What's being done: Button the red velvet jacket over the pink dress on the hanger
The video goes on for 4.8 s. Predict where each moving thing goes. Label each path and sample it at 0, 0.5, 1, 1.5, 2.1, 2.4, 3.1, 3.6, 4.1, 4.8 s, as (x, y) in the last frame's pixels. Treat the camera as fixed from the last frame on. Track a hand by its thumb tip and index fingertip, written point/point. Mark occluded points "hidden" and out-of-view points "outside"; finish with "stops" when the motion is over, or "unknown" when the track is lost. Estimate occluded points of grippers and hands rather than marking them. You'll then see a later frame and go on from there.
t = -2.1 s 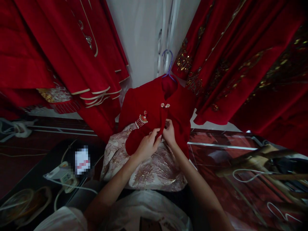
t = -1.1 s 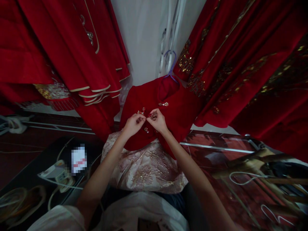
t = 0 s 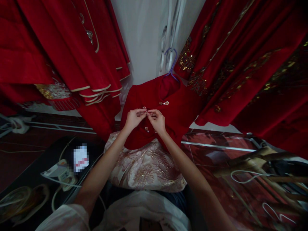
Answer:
left hand: (146, 115)/(147, 111) (145, 114)/(145, 112) (147, 134)/(149, 130) (148, 133)/(148, 132) (147, 131)/(147, 130) (145, 128)/(147, 128) (147, 132)/(149, 130) (144, 130)/(144, 125) (148, 133)/(149, 131) (149, 132)/(148, 131)
right hand: (149, 114)/(148, 112) (149, 112)/(148, 111) (156, 129)/(156, 129) (156, 135)/(158, 129) (150, 132)/(152, 129) (151, 131)/(150, 129) (151, 130)/(150, 129) (159, 124)/(157, 123) (156, 127)/(154, 126) (152, 131)/(152, 130)

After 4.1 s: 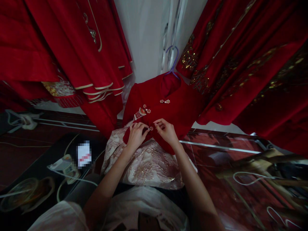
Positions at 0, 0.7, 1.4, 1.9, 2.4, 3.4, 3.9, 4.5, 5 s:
red velvet jacket: (159, 112) (160, 112) (160, 112) (161, 112) (166, 115) (166, 117) (165, 90) (166, 92) (166, 101)
pink brocade dress: (149, 162) (149, 162) (149, 162) (149, 162) (149, 162) (149, 162) (149, 162) (153, 145) (153, 145)
left hand: (149, 130)/(149, 129) (149, 129)/(149, 129) (145, 110)/(146, 109) (148, 108)/(146, 108) (163, 106)/(165, 102) (166, 101)/(163, 101) (145, 83)/(148, 81) (140, 89)/(140, 87) (141, 84)/(140, 88)
right hand: (157, 125)/(154, 124) (152, 129)/(153, 128) (157, 129)/(157, 127) (155, 130)/(156, 128) (163, 138)/(163, 136) (167, 95)/(167, 90) (189, 91)/(192, 93) (193, 87)/(195, 94) (197, 94)/(193, 96)

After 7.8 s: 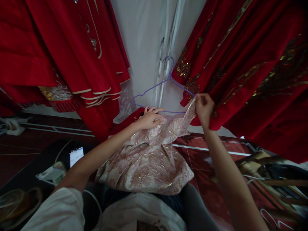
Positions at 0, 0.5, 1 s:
left hand: (163, 121)/(162, 122) (133, 105)/(135, 105) (129, 106)/(131, 106)

